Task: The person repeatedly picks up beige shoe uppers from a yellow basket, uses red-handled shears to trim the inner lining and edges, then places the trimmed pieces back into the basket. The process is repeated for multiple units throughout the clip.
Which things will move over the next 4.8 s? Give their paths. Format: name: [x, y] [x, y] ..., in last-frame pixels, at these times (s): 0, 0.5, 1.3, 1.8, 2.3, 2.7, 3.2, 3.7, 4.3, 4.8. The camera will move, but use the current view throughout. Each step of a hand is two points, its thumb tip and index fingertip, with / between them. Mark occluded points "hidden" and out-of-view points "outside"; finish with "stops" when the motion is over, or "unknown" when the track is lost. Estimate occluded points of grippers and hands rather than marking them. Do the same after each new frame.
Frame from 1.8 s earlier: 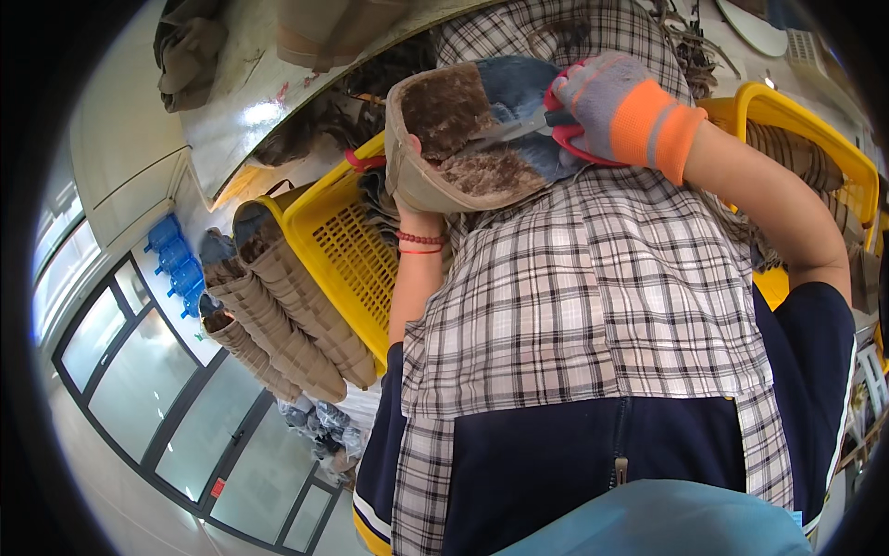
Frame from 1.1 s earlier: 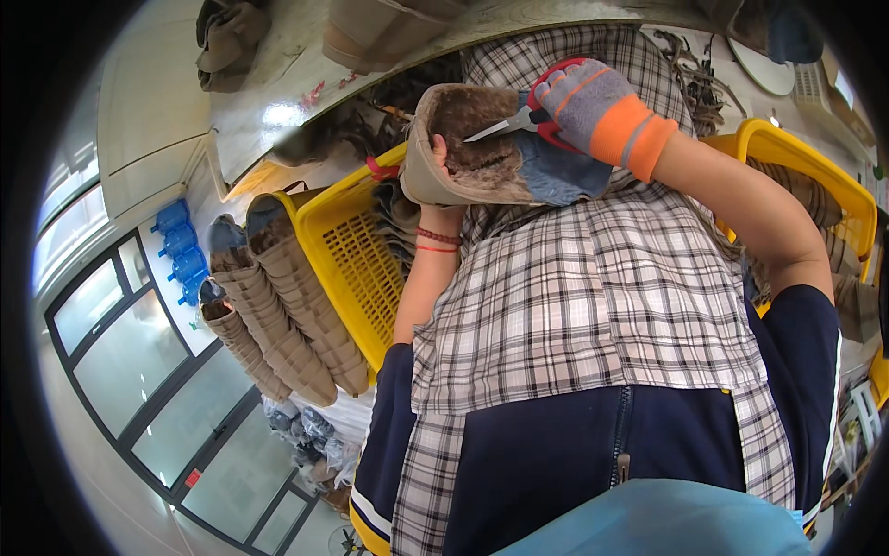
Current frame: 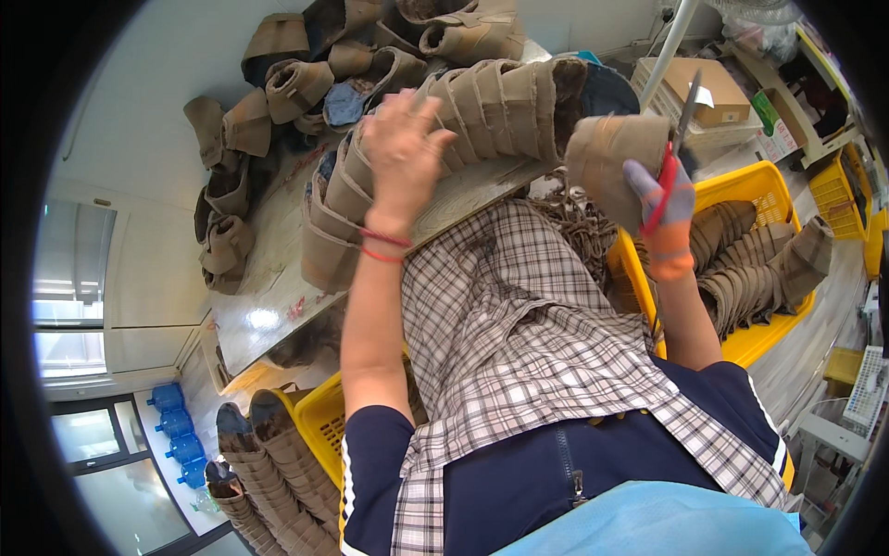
red-handled shears: [674, 150] [590, 113] [639, 181] [457, 269] [466, 294] [465, 299] [465, 297] [472, 288] [642, 185] [608, 94]
beige shoe upper: [615, 163] [580, 108] [604, 119] stops
beige shoe upper: [247, 122] [247, 122] [230, 130] [429, 293] [441, 312] [442, 316] [443, 316] [445, 316] [572, 210] [593, 113]
left hand: [449, 138]/[438, 109] [404, 126]/[396, 113] [187, 178]/[188, 171] [364, 331]/[373, 311] [392, 347]/[398, 331] [395, 347]/[401, 331] [395, 348]/[399, 332] [395, 348]/[400, 332] [437, 216]/[438, 201] [365, 145]/[359, 136]
right hand: [624, 164]/[630, 149] [564, 105]/[562, 95] [626, 180]/[614, 171] [481, 275]/[470, 252] [479, 292]/[475, 275] [483, 298]/[480, 279] [483, 295]/[477, 275] [488, 289]/[477, 265] [588, 213]/[604, 187] [574, 101]/[576, 82]

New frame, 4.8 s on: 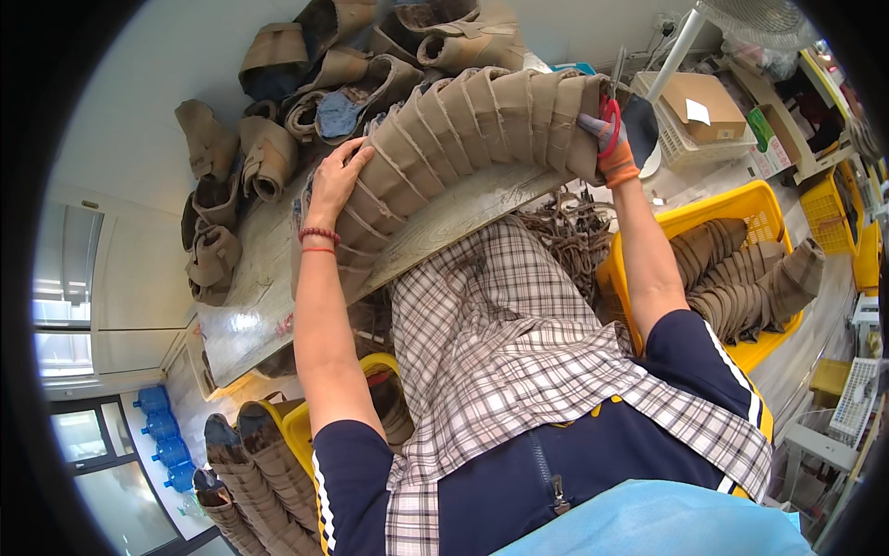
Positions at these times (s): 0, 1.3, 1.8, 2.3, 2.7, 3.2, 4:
red-handled shears: [613, 108] [269, 332] [267, 272] [256, 292] stops
long nested stack of beige shoe uppers: [451, 132] [451, 132] [449, 125] [426, 132] [425, 144] [390, 191] [353, 252]
left hand: [371, 150]/[364, 140] [263, 324]/[277, 316] [261, 281]/[264, 277] [289, 273]/[300, 248] [273, 280]/[288, 254] [263, 342]/[273, 317] [286, 448]/[286, 415]
right hand: [580, 115]/[582, 96] [458, 265]/[453, 233] [598, 98]/[585, 81] [580, 83]/[567, 75] [570, 92]/[550, 70] [518, 93]/[505, 95] [420, 122]/[407, 118]

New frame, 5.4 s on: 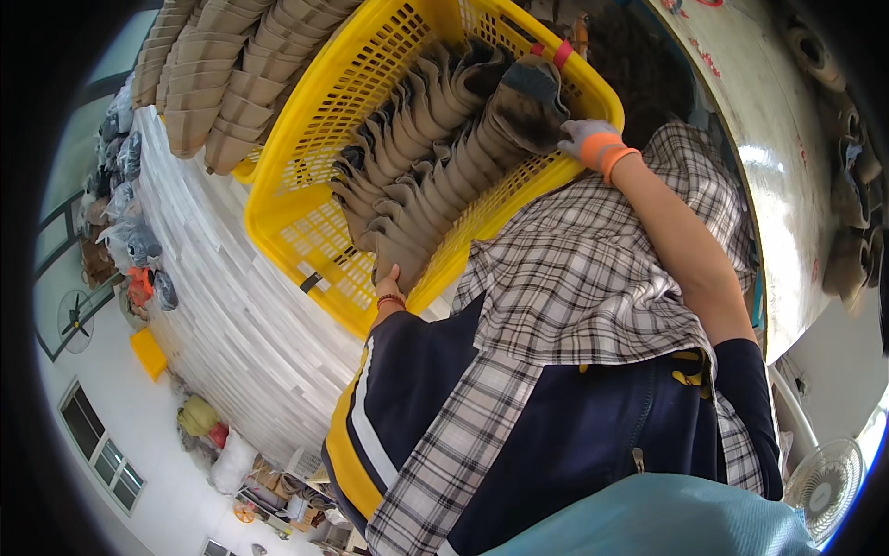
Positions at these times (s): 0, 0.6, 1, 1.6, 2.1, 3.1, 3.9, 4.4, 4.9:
red-handled shears: outside outside outside outside outside [808, 273] [806, 267] [800, 271] [786, 302]
long nested stack of beige shoe uppers: [458, 174] [484, 152] [491, 132] [480, 147] [524, 146] [547, 136] stops
beige shoe upper: hidden hidden hidden hidden hidden hidden [787, 61] [853, 223] [820, 325]
left hand: [395, 266]/[389, 269] [456, 168]/[469, 145] [531, 154]/[533, 145] [520, 157]/[519, 152] [509, 100]/[512, 93] unknown
right hand: [561, 142]/[569, 130] [720, 234]/[726, 220] [715, 269]/[718, 255] [711, 281]/[719, 267] outside [790, 262]/[807, 270] [795, 261]/[808, 268] [787, 281]/[796, 282] [769, 307]/[781, 312]

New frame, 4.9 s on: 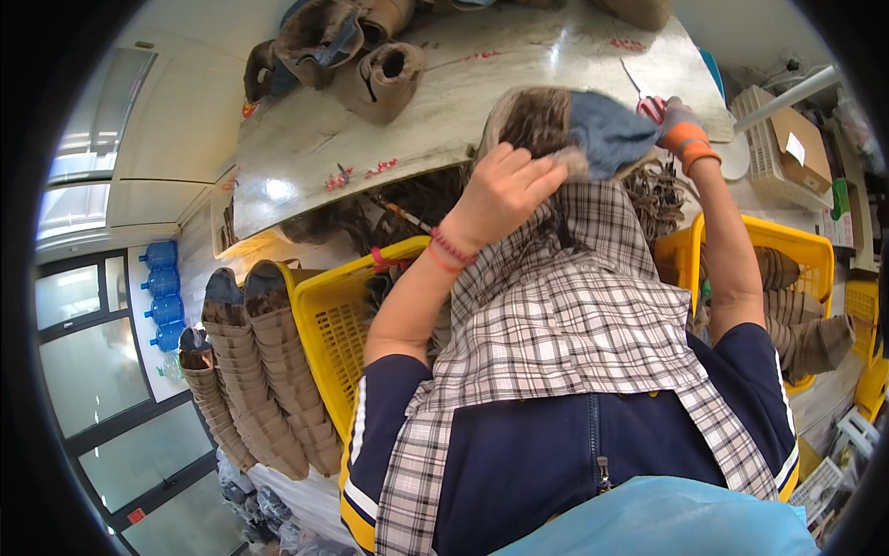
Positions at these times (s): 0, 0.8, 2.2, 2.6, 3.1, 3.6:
red-handled shears: [646, 103] [569, 217] [534, 235] [571, 236] [570, 250] [583, 145]
beige shoe upper: [563, 135] [511, 239] [512, 240] [512, 240] [510, 242] [518, 166]
left hand: [536, 179]/[559, 169] [456, 247]/[425, 224] [484, 285]/[463, 252] [483, 287]/[458, 246] [484, 280]/[444, 243] [522, 224]/[460, 167]
right hand: [655, 124]/[667, 106] [580, 230]/[585, 208] [552, 236]/[567, 224] [579, 272]/[595, 226] [574, 275]/[590, 240] [532, 174]/[536, 158]

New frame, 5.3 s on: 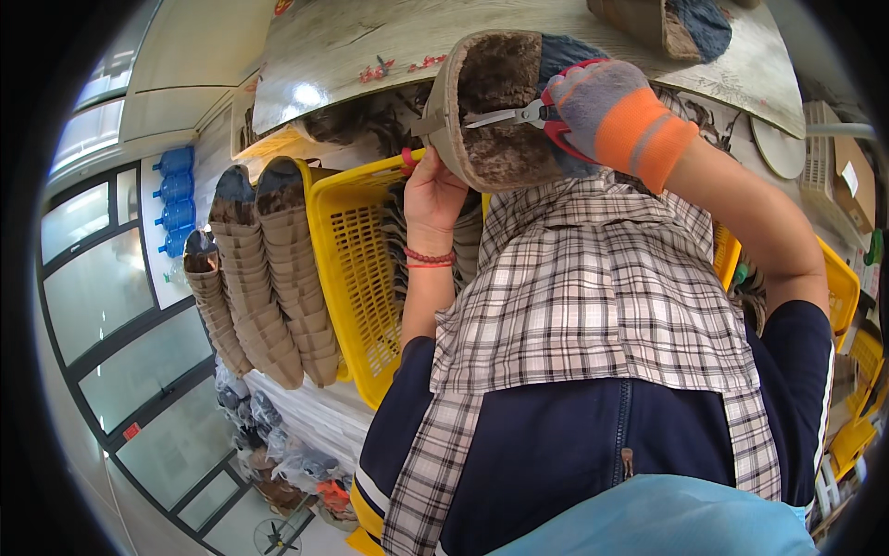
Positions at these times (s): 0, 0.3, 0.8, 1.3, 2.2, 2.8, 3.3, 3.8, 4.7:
red-handled shears: [535, 114] [538, 112] [679, 122] [732, 5] [713, 87] [644, 114] [613, 131] [577, 152] [579, 179]
beige shoe upper: [660, 25] [660, 25] [660, 25] outside outside stops
beige shoe upper: [503, 111] [507, 113] [624, 122] [739, 27] [681, 4] stops
beige shoe upper: outside outside outside outside outside [569, 120] [560, 153] [551, 142] [531, 167]
left hand: [426, 148]/[441, 128] [429, 145]/[446, 125] [548, 142]/[558, 114] outside outside [470, 134]/[459, 119] [500, 151]/[519, 142] [484, 170]/[503, 148] [487, 196]/[488, 181]
right hand: [575, 117]/[577, 107] [590, 121]/[580, 96] [646, 145]/[645, 117] [705, 9]/[719, 5] [692, 70]/[691, 63] [620, 143]/[631, 119] [621, 158]/[633, 134] [596, 162]/[603, 151] [598, 193]/[603, 165]

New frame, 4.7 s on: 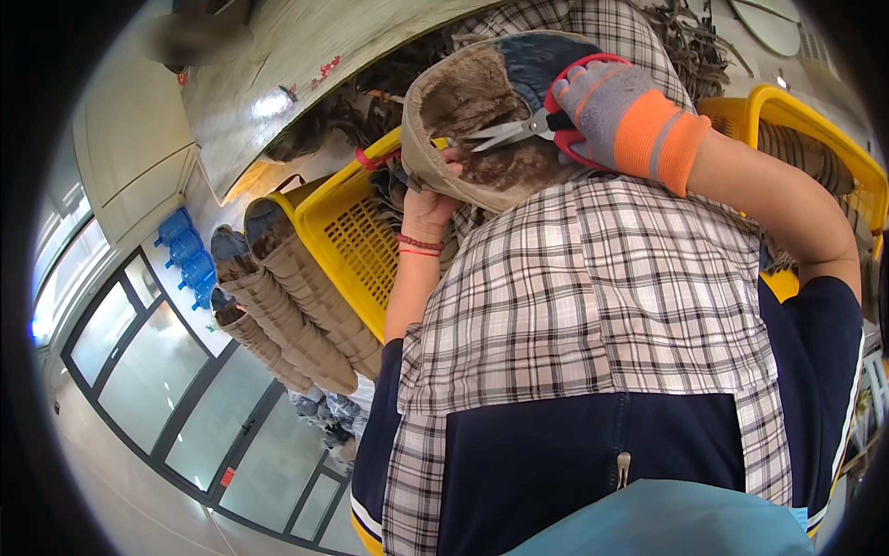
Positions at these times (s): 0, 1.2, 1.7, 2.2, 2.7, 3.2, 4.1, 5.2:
red-handled shears: [542, 125] [535, 126] [521, 101] hidden hidden hidden [538, 127] [539, 138]
beige shoe upper: [489, 122] [495, 121] [512, 111] hidden outside hidden hidden hidden
beige shoe upper: [214, 7] [214, 7] [214, 7] [214, 7] [214, 7] outside [498, 131] [504, 149]
left hand: [454, 169]/[451, 151] [460, 161]/[455, 144] [430, 134]/[447, 114] outside outside [214, 40]/[220, 36] [397, 166]/[439, 146] [418, 196]/[438, 175]
right hand: [569, 135]/[566, 98] [570, 144]/[567, 101] [518, 168]/[529, 101] unknown

